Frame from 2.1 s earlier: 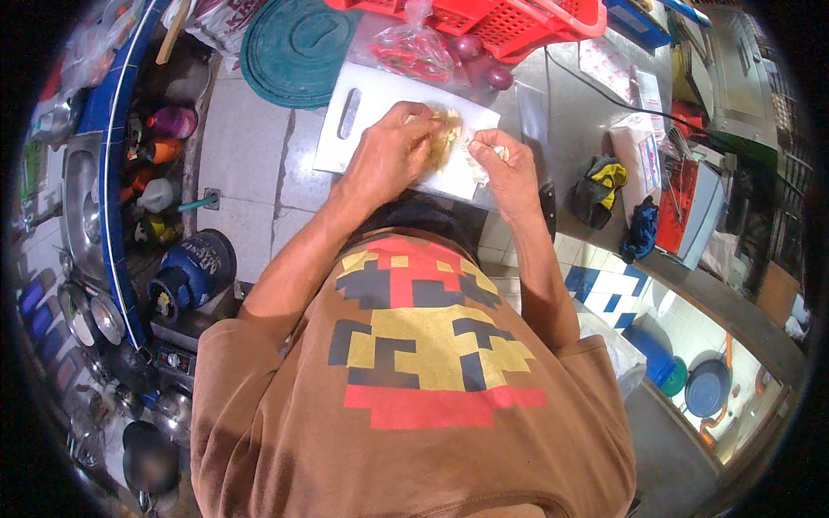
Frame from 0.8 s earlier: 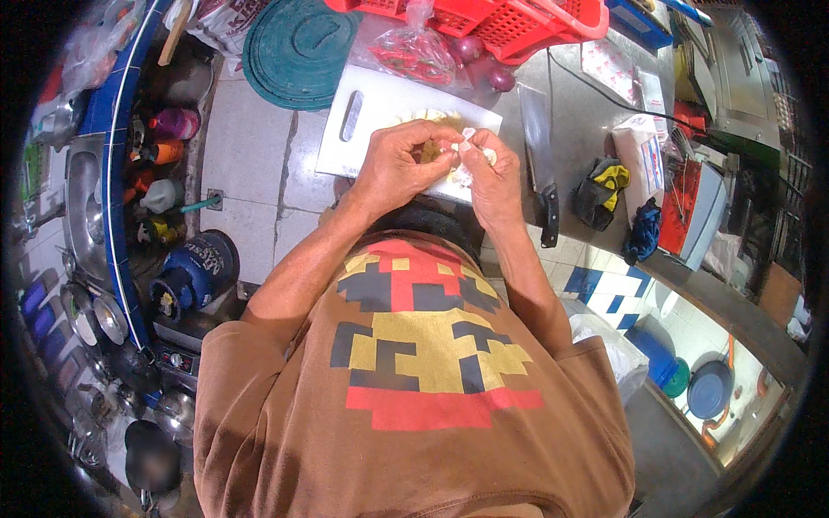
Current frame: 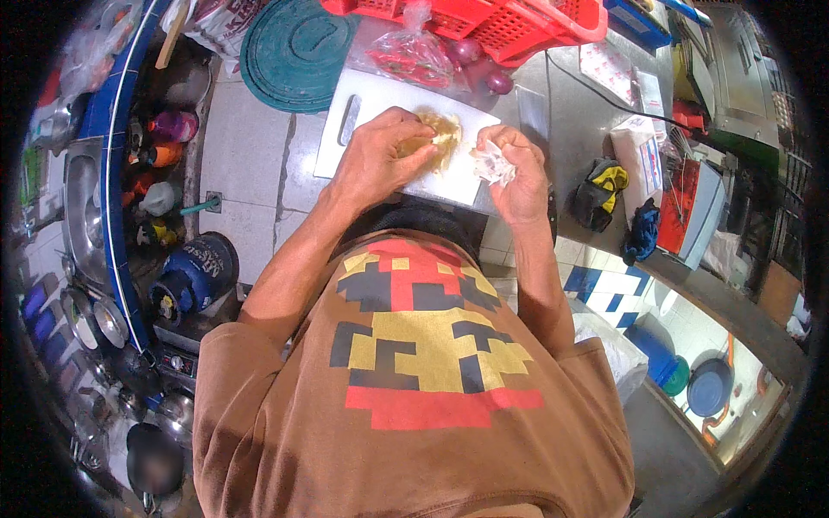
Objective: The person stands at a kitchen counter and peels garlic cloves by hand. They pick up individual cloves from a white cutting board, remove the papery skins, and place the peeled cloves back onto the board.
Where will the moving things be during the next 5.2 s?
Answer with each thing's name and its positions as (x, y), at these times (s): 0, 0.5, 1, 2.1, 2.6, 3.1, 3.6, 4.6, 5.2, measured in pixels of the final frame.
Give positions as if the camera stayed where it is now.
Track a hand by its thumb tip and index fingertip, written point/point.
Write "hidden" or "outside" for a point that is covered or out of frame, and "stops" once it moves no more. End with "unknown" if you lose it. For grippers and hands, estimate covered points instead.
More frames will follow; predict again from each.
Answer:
bunch of papery garlic skins: (494, 163) (514, 169) (448, 160) (477, 164) (480, 166) (479, 160) (484, 161) (479, 158) (475, 160)
garlic clove: hidden hidden (431, 156) (429, 156) (440, 159) (444, 153) (448, 152) (433, 141) (440, 146)
left hand: (428, 147)/(426, 128) (347, 119)/(356, 121) (315, 132)/(327, 142) (413, 174)/(412, 155) (439, 172)/(435, 154) (440, 166)/(438, 153) (441, 158)/(439, 150) (438, 149)/(445, 151) (439, 151)/(440, 135)
right hand: (504, 146)/(496, 151) (516, 144)/(513, 133) (439, 163)/(438, 150) (449, 164)/(451, 161) (462, 149)/(461, 151) (450, 158)/(450, 142) (459, 150)/(457, 147) (462, 143)/(457, 143) (449, 148)/(450, 146)

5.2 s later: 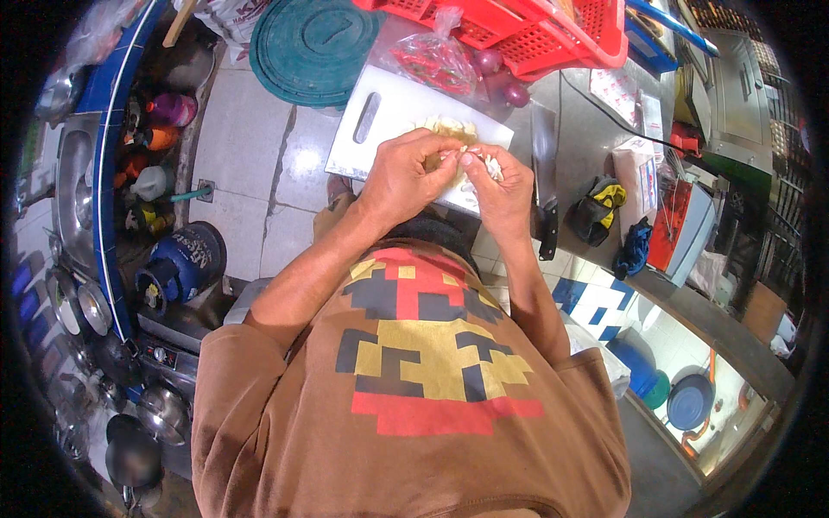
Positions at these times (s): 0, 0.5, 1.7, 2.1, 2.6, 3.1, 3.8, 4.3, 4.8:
bunch of papery garlic skins: (490, 170) (489, 175) (493, 170) (489, 164) (503, 171) (495, 133) (456, 143) (463, 133) (468, 135)
garlic clove: (457, 153) (468, 151) (468, 155) (461, 148) (435, 147) hidden hidden hidden hidden
left hand: (456, 158)/(458, 142) (459, 157)/(459, 142) (460, 160)/(457, 153) (453, 152)/(454, 147) (430, 154)/(429, 142) (390, 136)/(387, 129) (390, 139)/(388, 126) (400, 145)/(398, 131) (406, 152)/(402, 129)
right hand: (466, 156)/(466, 154) (477, 154)/(466, 152) (473, 159)/(471, 153) (477, 149)/(472, 148) (512, 150)/(510, 155) (471, 128)/(470, 124) (439, 149)/(440, 135) (441, 133)/(443, 125) (446, 139)/(447, 135)

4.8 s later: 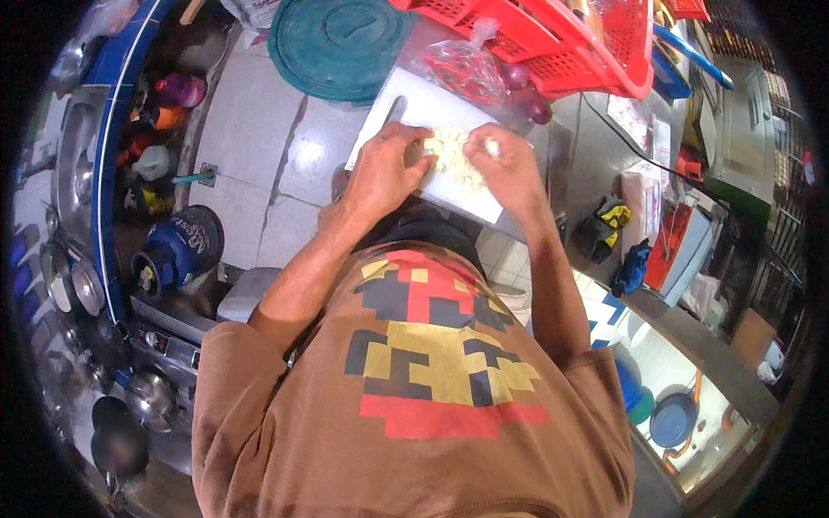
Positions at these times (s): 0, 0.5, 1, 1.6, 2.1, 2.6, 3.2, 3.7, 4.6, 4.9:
bunch of papery garlic skins: (491, 148) (465, 144) (500, 152) (492, 166) (497, 159) (491, 171) (512, 174) (529, 178) (534, 156) (492, 142)
garlic clove: hidden (428, 140) (440, 149) (462, 154) (463, 143) (463, 155) (452, 149) hidden hidden hidden
left hand: (427, 158)/(426, 134) (420, 146)/(414, 135) (439, 155)/(439, 135) (461, 158)/(459, 150) (459, 146)/(455, 131) (464, 166)/(461, 152) (448, 159)/(448, 135) (413, 144)/(415, 124) (390, 147)/(391, 134) (404, 146)/(404, 132)
right hand: (470, 149)/(470, 145) (457, 146)/(456, 137) (478, 148)/(478, 147) (475, 161)/(479, 149) (478, 156)/(478, 151) (473, 160)/(472, 156) (507, 157)/(504, 157) (539, 160)/(532, 160) (530, 127)/(526, 137) (481, 142)/(482, 131)

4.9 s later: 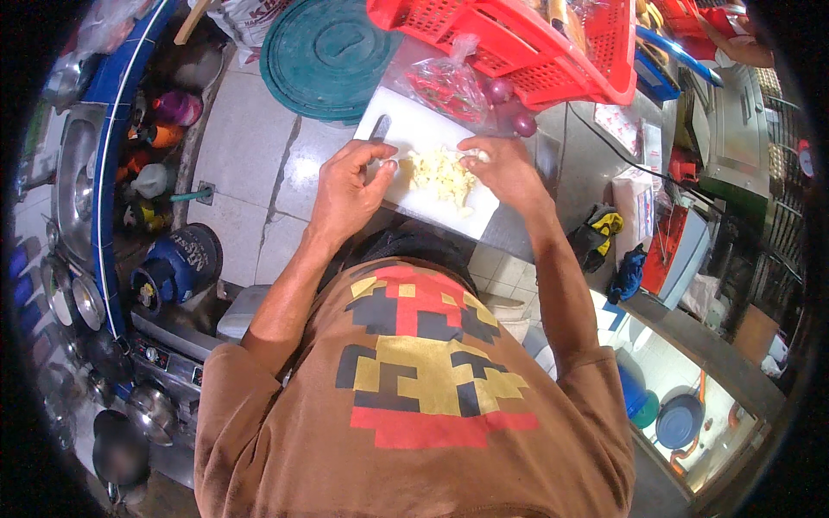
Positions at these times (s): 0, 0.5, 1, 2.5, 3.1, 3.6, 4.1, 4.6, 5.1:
bunch of papery garlic skins: (478, 157) (497, 162) (503, 169) (472, 185) (485, 183) (499, 194) (518, 196) (473, 192) (457, 199)
garlic clove: hidden hidden hidden (432, 171) (452, 179) (422, 173) hidden hidden hidden
left hand: (390, 166)/(389, 152) (430, 165)/(429, 148) (385, 167)/(382, 157) (429, 171)/(429, 162) (450, 189)/(452, 172) (421, 178)/(421, 166) (366, 167)/(369, 165) (376, 175)/(377, 174) (393, 182)/(393, 179)
right hand: (467, 158)/(468, 147) (466, 164)/(466, 165) (500, 166)/(506, 160) (447, 181)/(448, 170) (463, 178)/(466, 169) (490, 181)/(487, 181) (520, 178)/(517, 179) (458, 193)/(459, 179) (448, 195)/(446, 182)

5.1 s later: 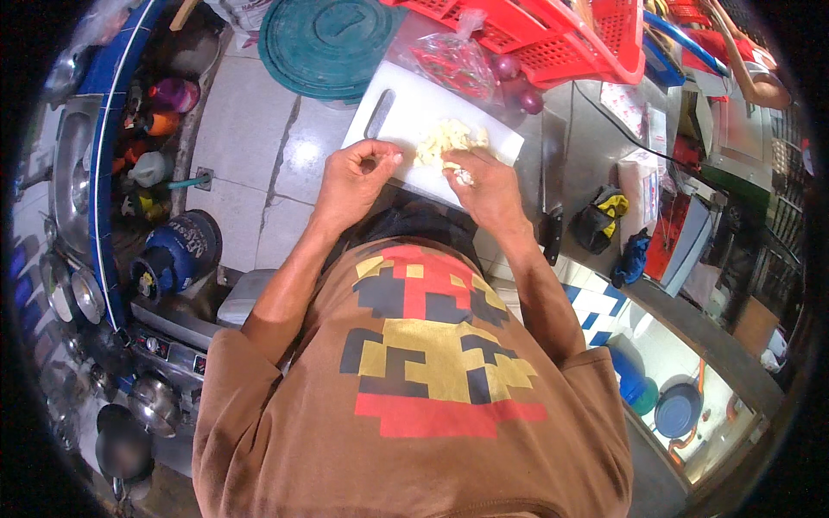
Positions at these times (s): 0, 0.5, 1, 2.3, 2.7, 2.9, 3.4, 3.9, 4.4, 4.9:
bunch of papery garlic skins: (462, 176) (497, 172) (497, 178) (495, 186) (498, 182) (494, 187) (536, 187) (479, 163) (467, 164) (478, 178)
garlic clove: hidden hidden (473, 164) (466, 170) (468, 166) (463, 171) (442, 160) hidden hidden hidden
left hand: (397, 159)/(396, 156) (464, 171)/(458, 157) (409, 156)/(408, 148) (459, 165)/(459, 169) (458, 170)/(456, 162) (455, 171)/(455, 168) (442, 160)/(438, 154) (390, 141)/(390, 139) (405, 151)/(402, 137) (405, 152)/(405, 137)
right hand: (453, 172)/(451, 158) (475, 152)/(471, 154) (477, 171)/(483, 162) (477, 181)/(476, 171) (477, 177)/(477, 168) (474, 182)/(472, 173) (541, 168)/(539, 175) (467, 171)/(466, 145) (463, 169)/(457, 141) (476, 189)/(472, 165)

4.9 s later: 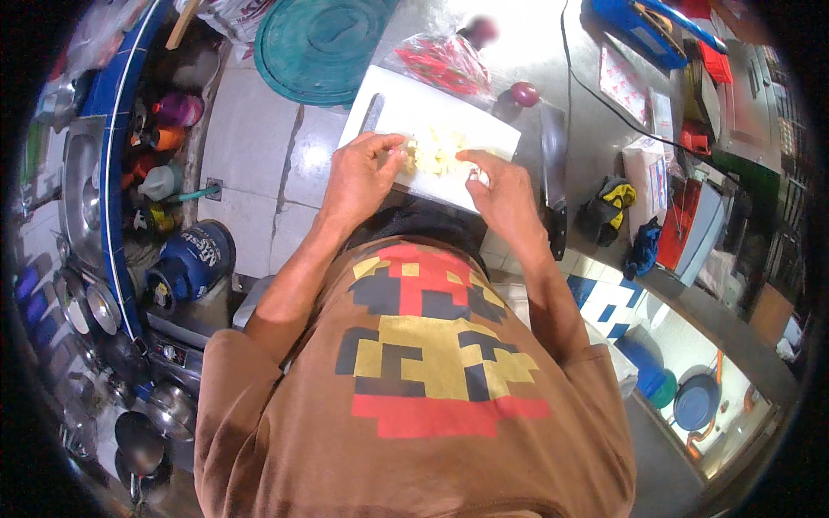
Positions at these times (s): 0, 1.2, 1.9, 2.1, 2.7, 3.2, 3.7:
bunch of papery garlic skins: (475, 175) (504, 156) (489, 173) (487, 174) (498, 168) (517, 163) (548, 199)
garlic clove: hidden (468, 149) (470, 150) (468, 155) (463, 160) (454, 153) (452, 141)
left hand: (399, 154)/(398, 139) (458, 152)/(458, 147) (461, 158)/(460, 152) (462, 160)/(461, 152) (463, 164)/(460, 160) (452, 162)/(448, 154) (447, 148)/(444, 137)
right hand: (474, 186)/(469, 162) (476, 148)/(476, 156) (473, 162)/(481, 152) (470, 168)/(478, 154) (472, 167)/(474, 162) (491, 159)/(490, 162) (558, 185)/(550, 184)

